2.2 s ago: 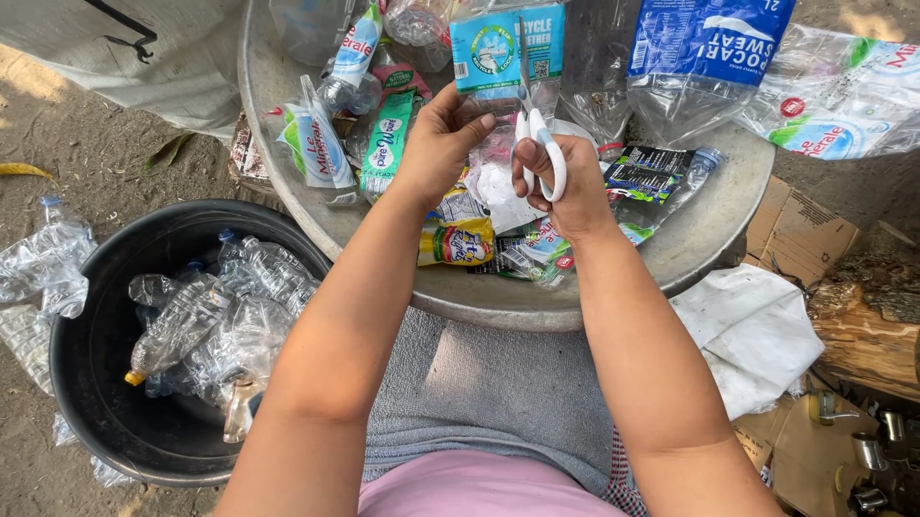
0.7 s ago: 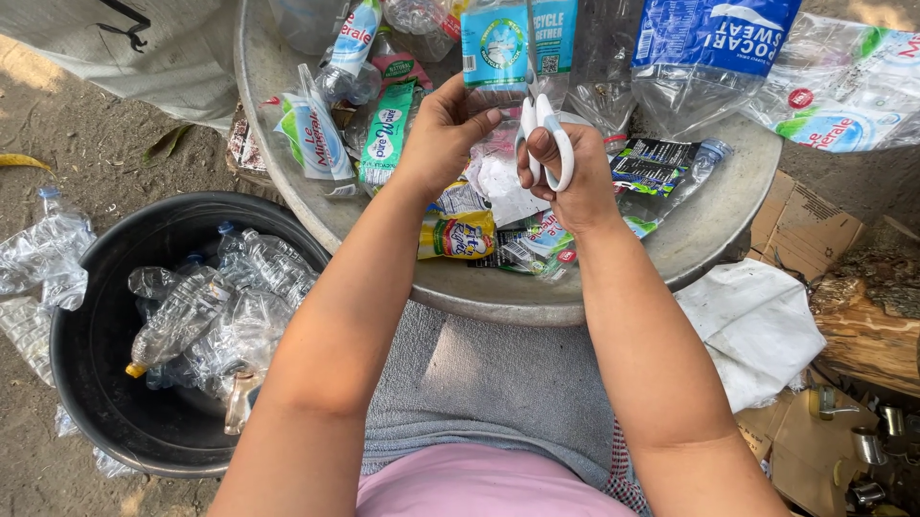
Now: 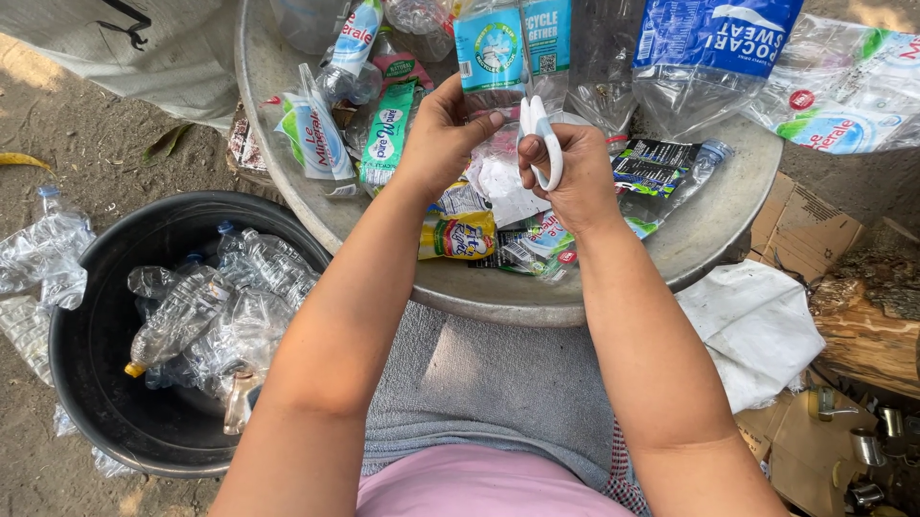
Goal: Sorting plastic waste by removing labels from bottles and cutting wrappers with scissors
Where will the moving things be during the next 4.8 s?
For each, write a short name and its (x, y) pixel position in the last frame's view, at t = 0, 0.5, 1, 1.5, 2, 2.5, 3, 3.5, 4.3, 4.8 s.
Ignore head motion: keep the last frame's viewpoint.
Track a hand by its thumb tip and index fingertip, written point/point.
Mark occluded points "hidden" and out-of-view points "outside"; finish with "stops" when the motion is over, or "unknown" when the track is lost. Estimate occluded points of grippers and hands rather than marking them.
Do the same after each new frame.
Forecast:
white-handled scissors: (535, 115) (556, 109) (511, 171) (494, 209) (510, 215) stops
clear crushed plastic bottle: (510, 63) (499, 57) (339, 31) (403, 36) (533, 88) (538, 97) (536, 101) (502, 79) (519, 96) (520, 103)
light blue recycle label: (512, 46) (499, 34) (325, 13) (399, 10) (540, 82) (548, 88) (547, 94) (544, 68) (531, 85) (535, 95)
left hand: (498, 125)/(495, 77) (482, 105)/(483, 70) (358, 73)/(342, 50) (410, 70)/(397, 44) (507, 135)/(516, 97) (520, 142)/(519, 123) (511, 147)/(516, 123) (468, 111)/(470, 78) (497, 112)/(485, 91) (489, 110)/(499, 93)
right hand: (519, 143)/(525, 156) (557, 132)/(526, 146) (520, 215)/(537, 164) (522, 208)/(519, 196) (536, 134)/(581, 100) (578, 115)/(590, 108) (593, 116)/(600, 115) (598, 99)/(608, 99) (558, 115)/(569, 108) (579, 114)/(583, 106)

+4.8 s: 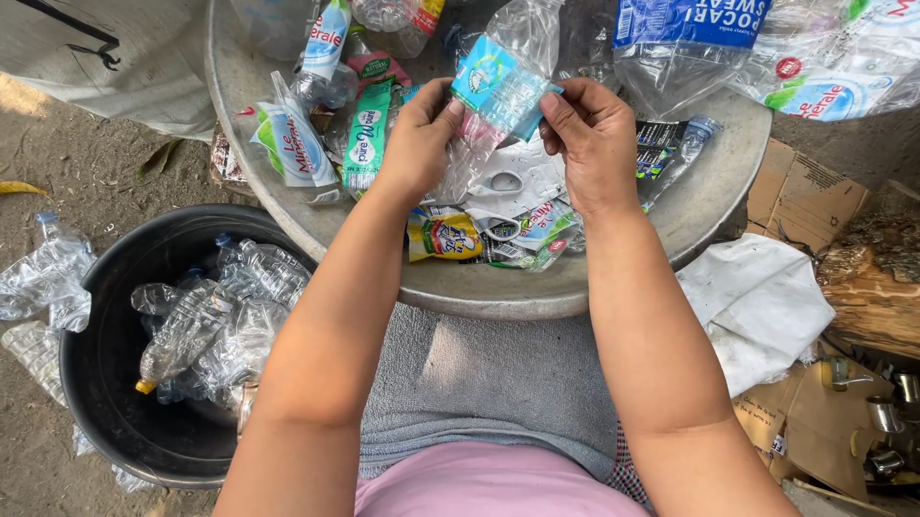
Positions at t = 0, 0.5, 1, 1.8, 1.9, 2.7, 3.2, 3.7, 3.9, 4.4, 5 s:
white-handled scissors: (482, 205) (482, 205) (482, 205) (482, 205) (482, 205) (482, 205) (482, 205) (482, 205) (482, 205) (502, 199) (518, 143)
clear crushed plastic bottle: (499, 93) (429, 84) (493, 79) (484, 49) (485, 45) (407, 214) (252, 336) stops
light blue recycle label: (503, 86) (562, 62) (569, 148) stops
green Pure Water label: (365, 136) (365, 136) (365, 136) (365, 136) (365, 136) (365, 136) (365, 136) (365, 136) (365, 136) (365, 136) (375, 119)
left hand: (458, 106)/(468, 87) (432, 85)/(442, 99) (463, 104)/(455, 72) (505, 136)/(490, 126) (503, 132)/(486, 115) (358, 372)/(291, 324) (164, 451)/(10, 489) (374, 285)/(315, 224) (437, 241)/(436, 205) (439, 221)/(438, 198) (427, 152)/(435, 119)
right hand: (546, 104)/(551, 94) (597, 77)/(596, 85) (547, 99)/(561, 91) (505, 133)/(515, 132) (506, 132)/(519, 127) (407, 368)/(429, 291) (332, 399)/(318, 317) (548, 177)/(546, 145) (512, 234)/(504, 190) (529, 219)/(528, 202) (495, 204)/(544, 119)

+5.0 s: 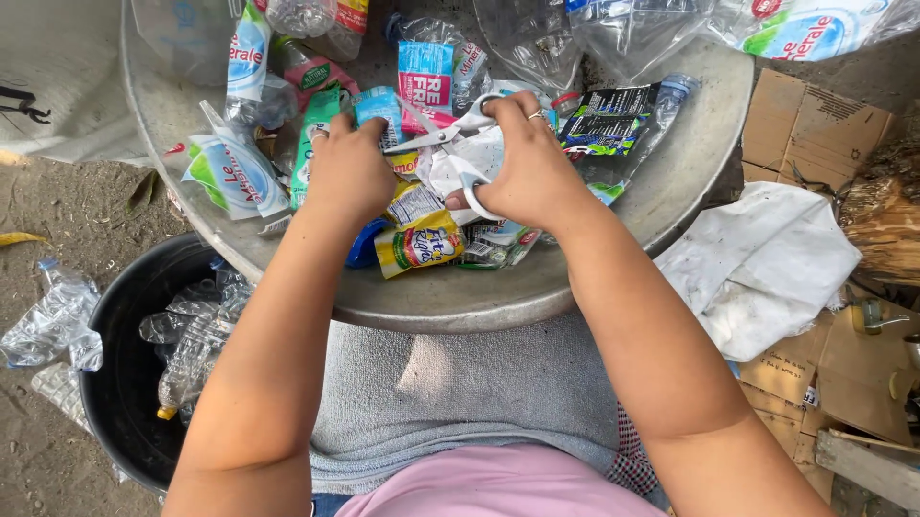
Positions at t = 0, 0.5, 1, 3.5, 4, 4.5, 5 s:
white-handled scissors: (457, 144) (485, 95) (495, 77) (452, 145) (454, 140) (463, 142) (464, 144)
clear bottle with light blue label: (377, 112) (419, 120) (434, 120) (403, 124) (391, 110) (398, 107) (406, 106)
green Pure Water label: (313, 136) (433, 138) (402, 95) (289, 168) stops
crumpled white wrapper: (467, 161) (496, 178) (481, 172) (451, 184) stops
left hand: (375, 161)/(380, 125) (390, 157)/(416, 131) (377, 103)/(381, 83) (348, 92)/(359, 79) (355, 97)/(363, 80) (359, 99)/(357, 79) (379, 102)/(371, 79)
right hand: (448, 209)/(486, 111) (463, 146)/(526, 73) (470, 130)/(534, 60) (459, 174)/(459, 175) (464, 171)/(458, 166) (469, 176)/(467, 172) (466, 182)/(472, 175)

